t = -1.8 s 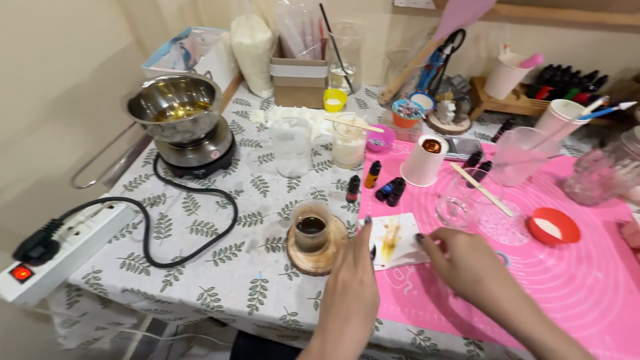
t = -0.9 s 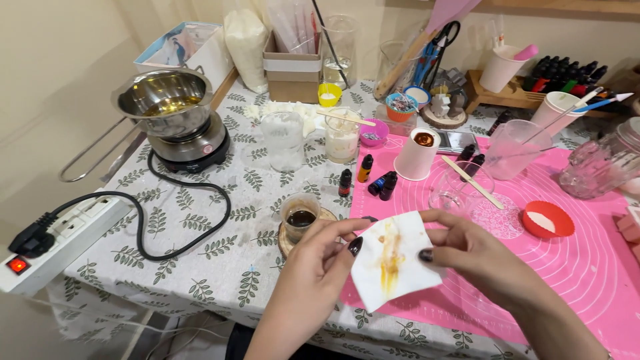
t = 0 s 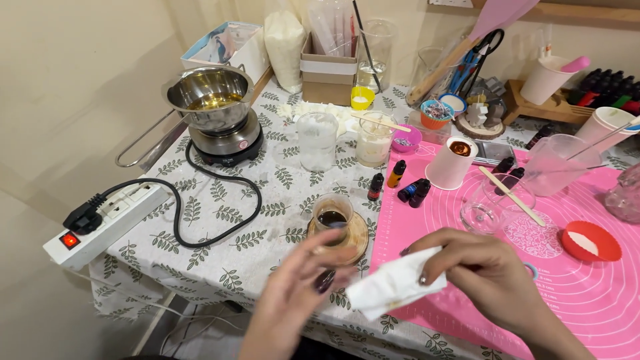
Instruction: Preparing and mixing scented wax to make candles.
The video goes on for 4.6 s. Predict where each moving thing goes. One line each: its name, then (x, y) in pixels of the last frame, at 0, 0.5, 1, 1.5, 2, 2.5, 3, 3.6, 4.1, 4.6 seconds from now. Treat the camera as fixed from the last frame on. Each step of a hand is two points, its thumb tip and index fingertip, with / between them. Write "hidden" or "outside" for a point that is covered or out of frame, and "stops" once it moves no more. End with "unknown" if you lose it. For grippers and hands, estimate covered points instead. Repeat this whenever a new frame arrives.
stained white tissue: (396, 283) (360, 289) (411, 224) (356, 203) (339, 209) (349, 230) (354, 231) (367, 231) (369, 227) (360, 220)
small glass cup of dark wax: (332, 217) (332, 217) (333, 213) (337, 223) (339, 228) (338, 228) (341, 232) (354, 240) (351, 237) (342, 232)
left hand: (329, 280)/(339, 236) (357, 291)/(366, 266) (359, 231)/(311, 194) (352, 247)/(342, 205) (350, 255)/(348, 209) (359, 251)/(348, 209) (372, 246)/(353, 213) (372, 257)/(356, 200) (383, 248)/(359, 216) (387, 235)/(344, 220)
right hand: (436, 268)/(428, 279) (366, 319)/(361, 290) (426, 241)/(416, 218) (388, 218)/(358, 193) (381, 236)/(372, 222) (372, 230)/(367, 222) (368, 229)/(377, 228) (370, 224)/(387, 226) (370, 225)/(396, 232) (370, 219)/(384, 234)

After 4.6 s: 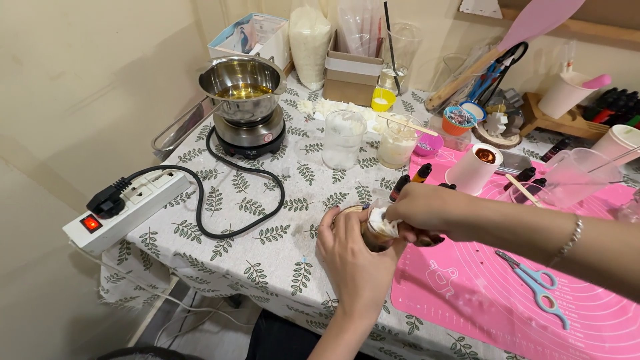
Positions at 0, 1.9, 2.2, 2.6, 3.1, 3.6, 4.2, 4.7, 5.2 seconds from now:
stained white tissue: (382, 221) (349, 215) hidden hidden hidden hidden hidden hidden hidden
small glass cup of dark wax: (379, 231) hidden hidden (74, 341) (74, 341) (74, 341) (384, 237) stops
steel melting pot with wire handle: (242, 87) (242, 87) (242, 87) (242, 87) (242, 87) (242, 87) (242, 87) (249, 96) (256, 100)
right hand: (391, 220)/(405, 236) (368, 257)/(364, 260) (436, 308)/(436, 315) (453, 334)/(451, 321) (459, 257)/(440, 265) (456, 238)/(443, 251) (404, 254)/(414, 212) (378, 245)/(397, 202) (391, 244)/(399, 207)

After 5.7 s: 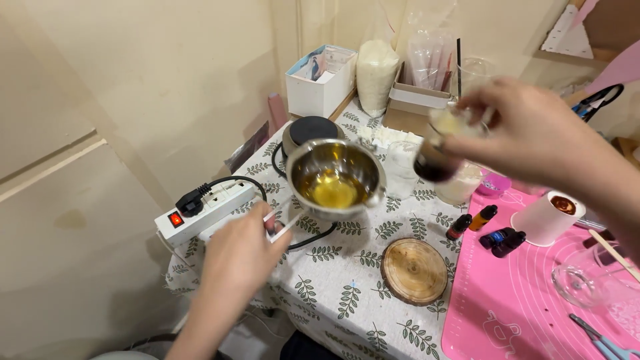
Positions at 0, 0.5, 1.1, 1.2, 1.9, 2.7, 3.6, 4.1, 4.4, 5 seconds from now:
small glass cup of dark wax: (443, 146) (336, 103) (315, 112) (314, 113) stops
steel melting pot with wire handle: (335, 179) (366, 220) (368, 225) (368, 226) (356, 211) (385, 236) (392, 245) stops
round wood slice coaster: (414, 271) (414, 271) (414, 271) (414, 271) (412, 275) (377, 282) stops
white glass candle with wooden wick stick: (460, 185) (460, 185) (460, 185) (460, 185) (460, 185) (460, 185) (460, 187) (492, 160) (612, 243) outside
left hand: (288, 233)/(266, 227) (313, 273)/(298, 263) (314, 277)/(299, 265) (315, 277)/(299, 265) (313, 273)/(291, 265) (338, 301)/(319, 292) (176, 278)/(164, 246) (268, 333)/(275, 308) outside/(470, 247) outside
right hand: (443, 145)/(467, 113) (337, 97)/(346, 75) (313, 116)/(322, 93) (313, 117)/(322, 93) (424, 319)/(441, 259) (482, 322)/(491, 287) (458, 183)/(475, 144) (494, 154)/(512, 113) outside/(557, 131) outside/(636, 319)

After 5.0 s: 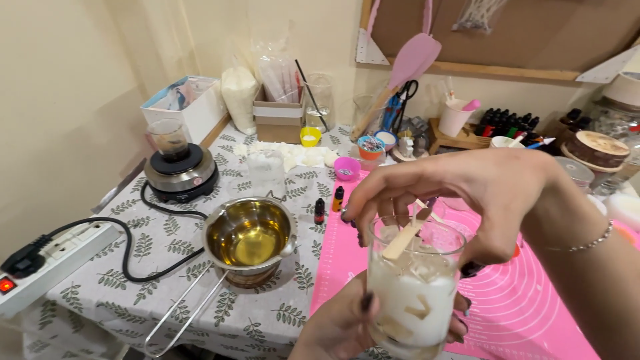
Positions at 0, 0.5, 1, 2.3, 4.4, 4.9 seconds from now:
white glass candle with wooden wick stick: (412, 287) (443, 294) (439, 321) (381, 240) hidden hidden
left hand: (369, 308)/(437, 287) (395, 296)/(454, 285) outside/(447, 291) (394, 279)/(374, 216) unknown
right hand: (462, 270)/(354, 219) (499, 281)/(387, 222) (515, 354)/(403, 277) (468, 128)/(467, 123) (400, 99)/(397, 96) (393, 105)/(393, 111)

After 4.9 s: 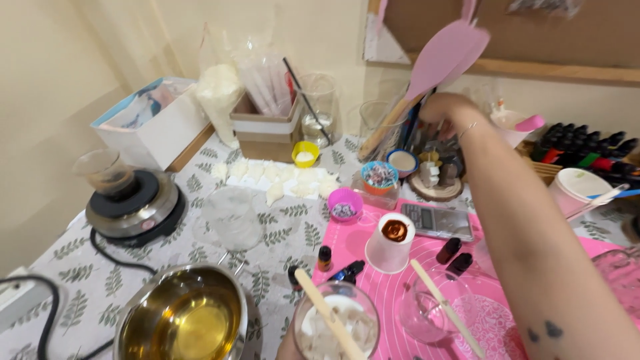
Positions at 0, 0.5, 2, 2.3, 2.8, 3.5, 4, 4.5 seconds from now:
white glass candle with wooden wick stick: hidden (344, 332) outside outside outside outside outside outside
yellow lighter: hidden hidden (492, 123) outside outside outside outside outside
right hand: (423, 119)/(422, 127) (421, 130)/(426, 129) (529, 108)/(532, 92) outside/(527, 304) outside outside outside outside

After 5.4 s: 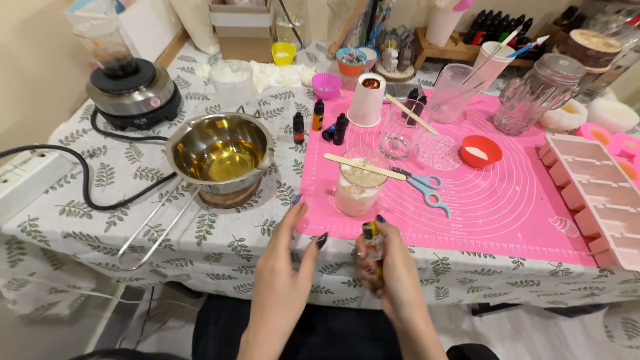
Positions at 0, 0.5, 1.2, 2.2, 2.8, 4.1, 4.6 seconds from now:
left hand: (319, 243)/(297, 201) (284, 256)/(267, 224) (286, 251)/(271, 223) (309, 237)/(287, 215) (305, 237)/(283, 218) (351, 232)/(318, 189) (346, 232)/(322, 187)
right hand: (381, 223)/(364, 254) (385, 201)/(383, 219) (386, 199)/(383, 214) (372, 205)/(371, 215) (376, 201)/(376, 212) (393, 204)/(393, 215) (387, 211)/(387, 220)

